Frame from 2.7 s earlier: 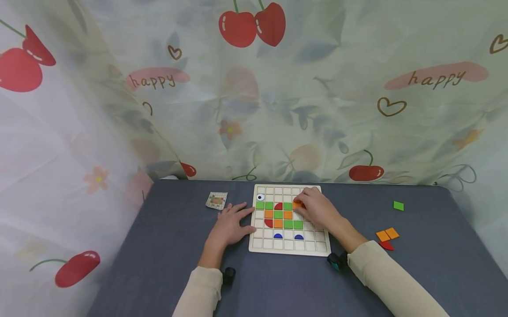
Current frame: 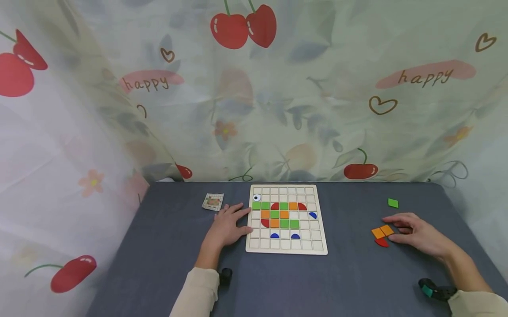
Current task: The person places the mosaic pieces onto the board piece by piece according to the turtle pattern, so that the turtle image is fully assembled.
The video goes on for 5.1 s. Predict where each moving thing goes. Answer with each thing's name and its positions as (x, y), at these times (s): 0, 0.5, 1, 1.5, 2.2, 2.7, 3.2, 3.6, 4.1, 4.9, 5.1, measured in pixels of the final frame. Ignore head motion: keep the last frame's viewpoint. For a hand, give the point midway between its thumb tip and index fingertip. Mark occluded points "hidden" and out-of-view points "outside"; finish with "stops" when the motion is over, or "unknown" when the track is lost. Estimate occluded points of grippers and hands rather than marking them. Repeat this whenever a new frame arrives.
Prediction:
orange square tile: (387, 230) (385, 226) (366, 214) (327, 208) (297, 211) (293, 214) stops
right hand: (379, 225) (378, 224) (359, 212) (324, 208) (293, 211) (289, 212) (291, 213) (291, 214) (311, 201) (363, 199) (372, 198)

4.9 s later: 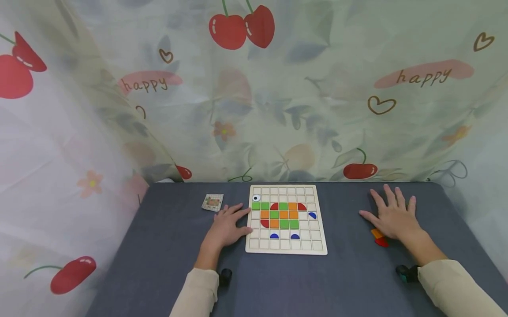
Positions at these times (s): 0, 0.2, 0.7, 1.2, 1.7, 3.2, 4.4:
green square tile: (392, 203) (392, 203) (392, 203) (381, 207) (354, 207) (303, 214) (303, 215)
right hand: (362, 199) (371, 197) (385, 200) (377, 206) (352, 207) (301, 213) (321, 205)

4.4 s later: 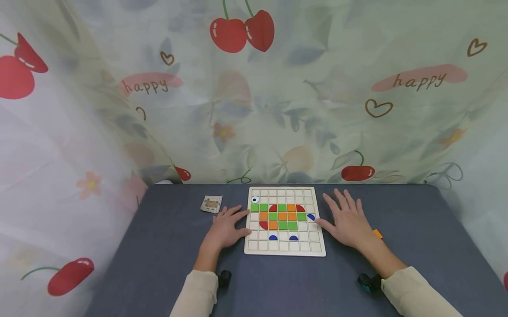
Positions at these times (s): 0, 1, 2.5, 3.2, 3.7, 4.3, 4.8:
orange square tile: (378, 234) (378, 234) (360, 220) (325, 215) (305, 225) stops
right hand: (319, 206) (363, 218) (357, 221) (323, 215) (303, 223) stops

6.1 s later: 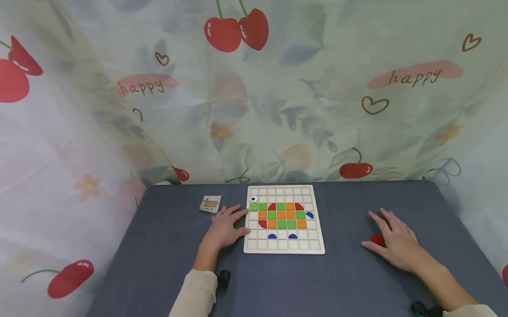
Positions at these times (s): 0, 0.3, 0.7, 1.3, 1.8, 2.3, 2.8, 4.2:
red quarter-circle tile: (377, 240) (377, 240) (378, 236) (353, 223) (334, 210) (312, 200) (289, 198) (263, 196)
right hand: (360, 225) (366, 234) (371, 237) (345, 221) (324, 210) (306, 201) (285, 195) (260, 193)

